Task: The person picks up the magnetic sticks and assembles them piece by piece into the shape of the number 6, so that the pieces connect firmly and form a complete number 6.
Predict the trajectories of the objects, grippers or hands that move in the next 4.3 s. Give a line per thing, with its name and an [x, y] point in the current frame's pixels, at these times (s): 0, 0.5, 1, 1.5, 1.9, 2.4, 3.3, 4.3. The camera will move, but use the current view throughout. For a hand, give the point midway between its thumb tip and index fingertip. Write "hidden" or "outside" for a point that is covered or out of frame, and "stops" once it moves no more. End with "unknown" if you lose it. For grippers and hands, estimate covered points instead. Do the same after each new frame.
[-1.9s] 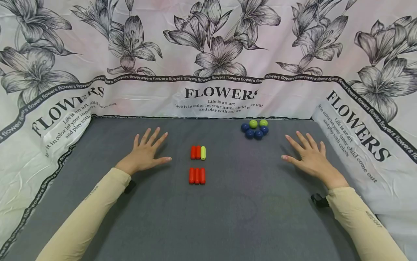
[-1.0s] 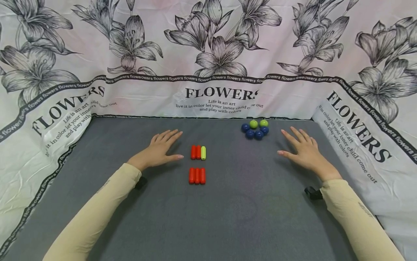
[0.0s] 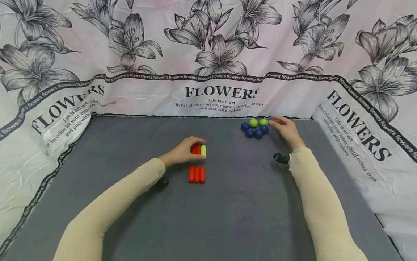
lime green magnetic stick: [203, 151] [204, 151] [204, 151] [205, 150] [211, 144] [213, 143] [215, 145] [219, 151]
lime green magnetic ball: [263, 123] [263, 122] [263, 122] [263, 122] [262, 122] [262, 122] [266, 120] [274, 132]
left hand: [208, 150] [208, 152] [209, 152] [209, 150] [216, 145] [218, 145] [222, 146] [225, 153]
right hand: [272, 119] [268, 120] [267, 121] [267, 121] [267, 121] [267, 121] [270, 119] [278, 131]

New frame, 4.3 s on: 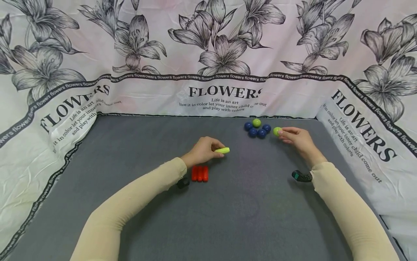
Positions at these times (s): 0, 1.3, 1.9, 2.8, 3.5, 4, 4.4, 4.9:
lime green magnetic stick: [222, 151] [235, 158] [238, 160] stops
lime green magnetic ball: [278, 132] [251, 159] stops
left hand: [228, 152] [240, 160] [243, 162] [244, 162] [254, 127] [258, 119] stops
right hand: [281, 131] [254, 157] [253, 158] stops

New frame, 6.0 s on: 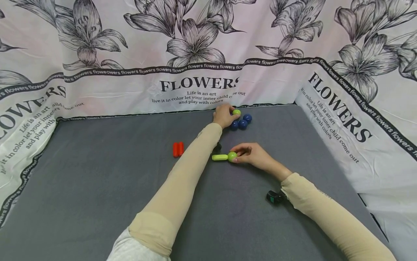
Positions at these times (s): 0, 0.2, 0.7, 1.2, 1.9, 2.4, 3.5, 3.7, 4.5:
lime green magnetic ball: [237, 113] [237, 112] [240, 111] [234, 118] [212, 139] [205, 152] [206, 157] stops
left hand: [240, 113] [240, 112] [243, 111] [237, 118] [217, 138] [210, 152] [211, 153] [205, 148] [181, 140]

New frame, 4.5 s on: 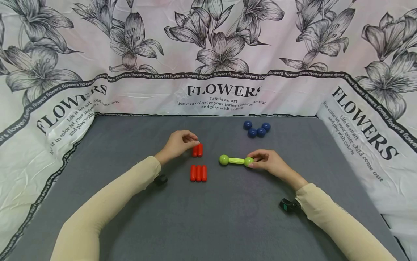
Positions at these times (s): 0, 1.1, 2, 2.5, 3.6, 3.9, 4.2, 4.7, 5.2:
red magnetic stick: [195, 151] [195, 149] [191, 147] [191, 147] [219, 166] [222, 170] stops
left hand: [202, 141] [200, 150] [196, 148] [196, 145] [224, 163] [226, 167] [228, 170] stops

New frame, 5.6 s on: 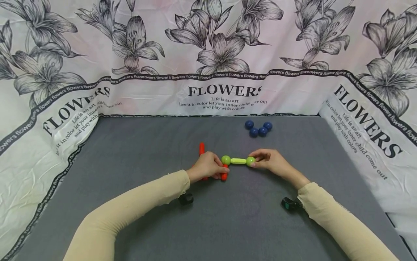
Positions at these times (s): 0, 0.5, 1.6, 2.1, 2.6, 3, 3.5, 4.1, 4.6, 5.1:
left hand: [230, 170] [230, 172] [226, 168] [213, 155] [217, 137] [242, 124] [250, 118] [252, 122] [252, 123] [248, 121]

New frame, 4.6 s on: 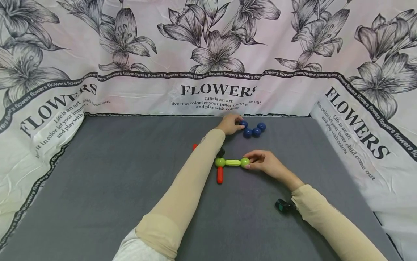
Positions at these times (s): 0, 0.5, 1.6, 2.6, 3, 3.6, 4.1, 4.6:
dark blue magnetic ball: [244, 125] [240, 122] [231, 135] [212, 189] [212, 192] [215, 194] [218, 188] [218, 189]
left hand: [246, 123] [242, 121] [234, 134] [216, 188] [216, 192] [219, 193] [222, 189] [221, 188]

